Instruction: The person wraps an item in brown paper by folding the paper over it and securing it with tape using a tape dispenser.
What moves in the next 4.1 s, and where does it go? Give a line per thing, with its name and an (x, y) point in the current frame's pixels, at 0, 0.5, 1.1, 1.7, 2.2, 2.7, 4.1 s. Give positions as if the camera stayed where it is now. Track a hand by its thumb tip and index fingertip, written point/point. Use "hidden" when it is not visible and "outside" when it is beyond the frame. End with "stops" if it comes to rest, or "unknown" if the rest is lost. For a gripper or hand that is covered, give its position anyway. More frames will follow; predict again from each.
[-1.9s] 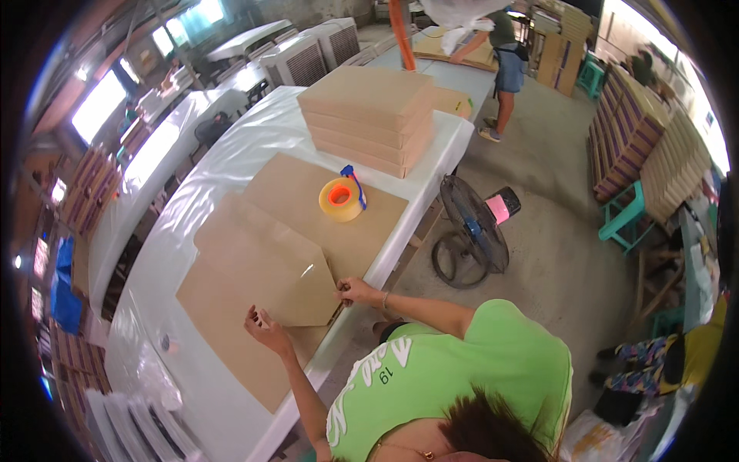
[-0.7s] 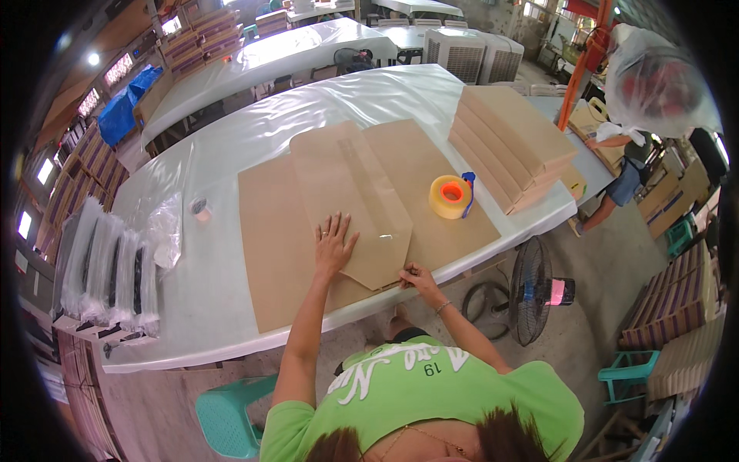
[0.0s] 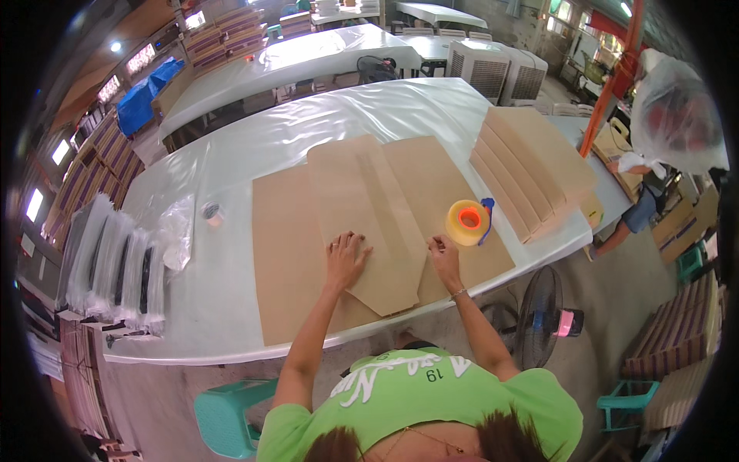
left hand: (369, 250)/(360, 234) (361, 211)/(352, 194) (361, 214)/(356, 195) (371, 235)/(367, 212) unknown
right hand: (429, 240)/(430, 240) (380, 207)/(378, 188) (363, 204)/(359, 187) (369, 224)/(364, 204) unknown

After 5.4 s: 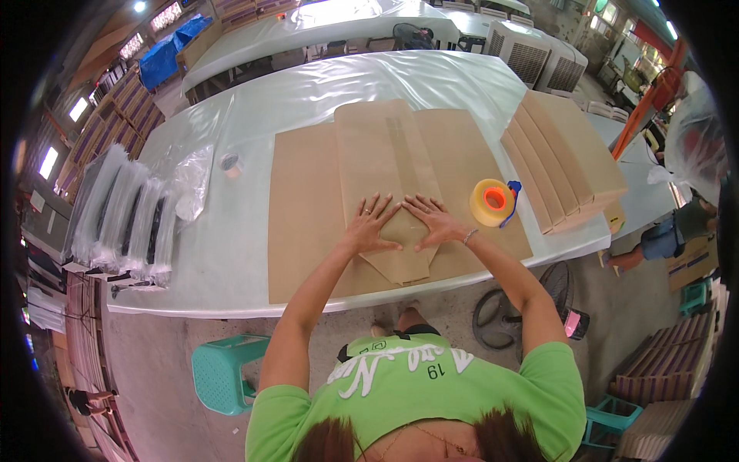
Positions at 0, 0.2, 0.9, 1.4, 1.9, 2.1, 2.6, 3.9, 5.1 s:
brown paper-wrapped package: (385, 179) (386, 181) (385, 177) (386, 176) (384, 164) (385, 167) (388, 167) (383, 167) (382, 166)
right hand: (418, 252)/(405, 202) (418, 252)/(406, 202) (417, 240)/(405, 201) (431, 238)/(423, 201) (400, 246)/(398, 204) (398, 245)/(391, 200) (402, 245)/(393, 202) (410, 242)/(399, 203) (409, 243)/(399, 203)

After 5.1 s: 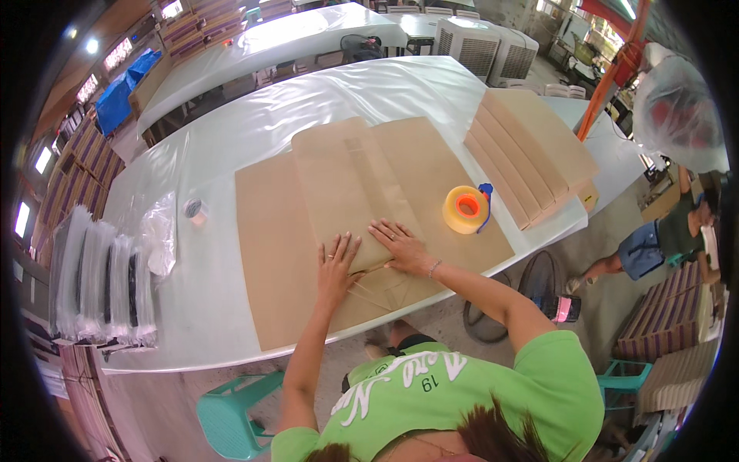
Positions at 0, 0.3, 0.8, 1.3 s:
left hand: (364, 274)/(360, 238) (373, 271)/(366, 234) (382, 267)/(370, 230) (385, 265)/(370, 228)

